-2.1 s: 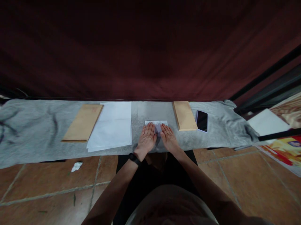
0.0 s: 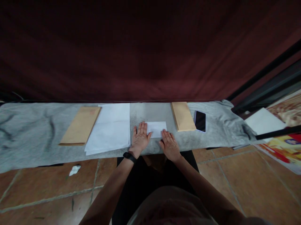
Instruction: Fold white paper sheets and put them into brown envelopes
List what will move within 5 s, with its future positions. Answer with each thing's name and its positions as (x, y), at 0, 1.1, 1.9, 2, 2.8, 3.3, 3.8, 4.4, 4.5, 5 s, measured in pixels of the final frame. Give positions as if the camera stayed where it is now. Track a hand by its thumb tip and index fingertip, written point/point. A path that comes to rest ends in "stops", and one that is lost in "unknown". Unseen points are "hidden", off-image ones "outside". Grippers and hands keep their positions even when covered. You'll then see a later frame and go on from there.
left hand: (151, 133)/(146, 124) (152, 133)/(149, 124) (151, 133)/(149, 124) (151, 133)/(149, 124) (159, 140)/(158, 130) (151, 139)/(147, 129) unknown
right hand: (160, 142)/(162, 132) (162, 141)/(163, 132) (158, 132)/(160, 124) (160, 132)/(162, 124) (164, 133)/(165, 125) (164, 133)/(165, 125) (164, 134)/(165, 125) (169, 129)/(167, 121) (168, 133)/(162, 127) (167, 139)/(160, 132)

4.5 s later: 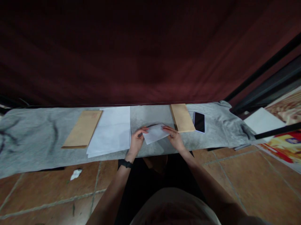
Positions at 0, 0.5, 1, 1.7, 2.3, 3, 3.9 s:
left hand: (144, 134)/(147, 134) (141, 136)/(149, 133) (156, 146)/(155, 136) (149, 148)/(145, 137) (157, 141)/(155, 131) (151, 140)/(147, 130) (161, 144)/(160, 133)
right hand: (167, 134)/(162, 129) (167, 140)/(160, 133) (161, 141)/(157, 133) (162, 147)/(163, 135) (161, 142)/(160, 133) (157, 137)/(157, 128) (163, 137)/(163, 129)

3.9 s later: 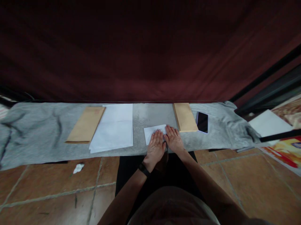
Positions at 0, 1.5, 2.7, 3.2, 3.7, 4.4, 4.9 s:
left hand: (163, 143)/(162, 132) (156, 147)/(148, 134) (156, 138)/(155, 128) (157, 139)/(152, 129) (154, 141)/(147, 130) (150, 142)/(145, 132) (146, 142)/(144, 133)
right hand: (165, 136)/(165, 127) (166, 145)/(166, 134) (157, 136)/(156, 128) (159, 135)/(159, 127) (163, 137)/(165, 127) (168, 138)/(168, 129) (170, 138)/(169, 130)

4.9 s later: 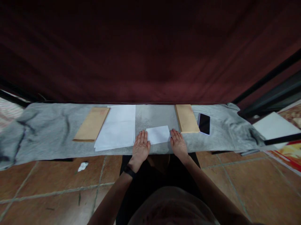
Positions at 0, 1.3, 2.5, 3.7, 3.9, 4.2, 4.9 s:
left hand: (148, 142)/(146, 133) (155, 152)/(151, 140) (158, 144)/(158, 132) (157, 138)/(157, 128) (156, 137)/(153, 128) (153, 137)/(150, 128) (150, 130)/(152, 129)
right hand: (172, 139)/(171, 131) (167, 149)/(167, 139) (159, 140)/(158, 133) (159, 135)/(159, 128) (161, 135)/(162, 127) (165, 136)/(167, 127) (169, 135)/(170, 127)

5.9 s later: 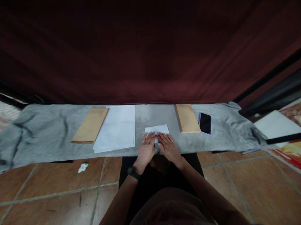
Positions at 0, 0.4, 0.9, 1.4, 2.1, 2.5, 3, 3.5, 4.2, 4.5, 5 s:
left hand: (152, 145)/(157, 137) (160, 148)/(156, 136) (155, 147)/(151, 137) (157, 139)/(157, 130) (157, 138)/(150, 129) (156, 138)/(148, 129) (152, 135)/(150, 128) (152, 134)/(150, 130) (149, 139)/(148, 139) (147, 138)/(146, 135) (162, 136)/(159, 128)
right hand: (159, 145)/(156, 136) (162, 146)/(160, 136) (168, 144)/(168, 134) (157, 135)/(156, 128) (162, 135)/(163, 126) (165, 136)/(167, 127) (168, 136)/(169, 128) (169, 136)/(168, 129) (164, 136)/(163, 132) (162, 139)/(162, 141) (162, 139)/(162, 140)

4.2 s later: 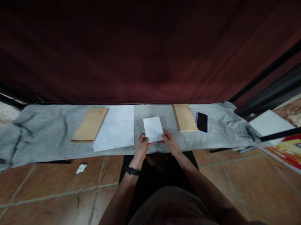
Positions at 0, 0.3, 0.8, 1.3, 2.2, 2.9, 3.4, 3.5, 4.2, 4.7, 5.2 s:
left hand: (148, 137)/(147, 138) (146, 137)/(145, 133) (161, 134)/(158, 127) (152, 133)/(148, 125) (161, 149)/(160, 140) (164, 150)/(163, 140) (158, 145)/(159, 136) (158, 143)/(159, 134) (157, 132)/(152, 125) (152, 134)/(147, 126) (152, 135)/(147, 127)
right hand: (163, 135)/(161, 131) (160, 137)/(161, 139) (160, 137)/(161, 139) (161, 137)/(160, 139) (157, 139)/(155, 132) (158, 130)/(157, 124) (161, 144)/(159, 136) (162, 144)/(159, 136) (161, 146)/(158, 138) (161, 145)/(159, 136) (162, 144)/(161, 136)

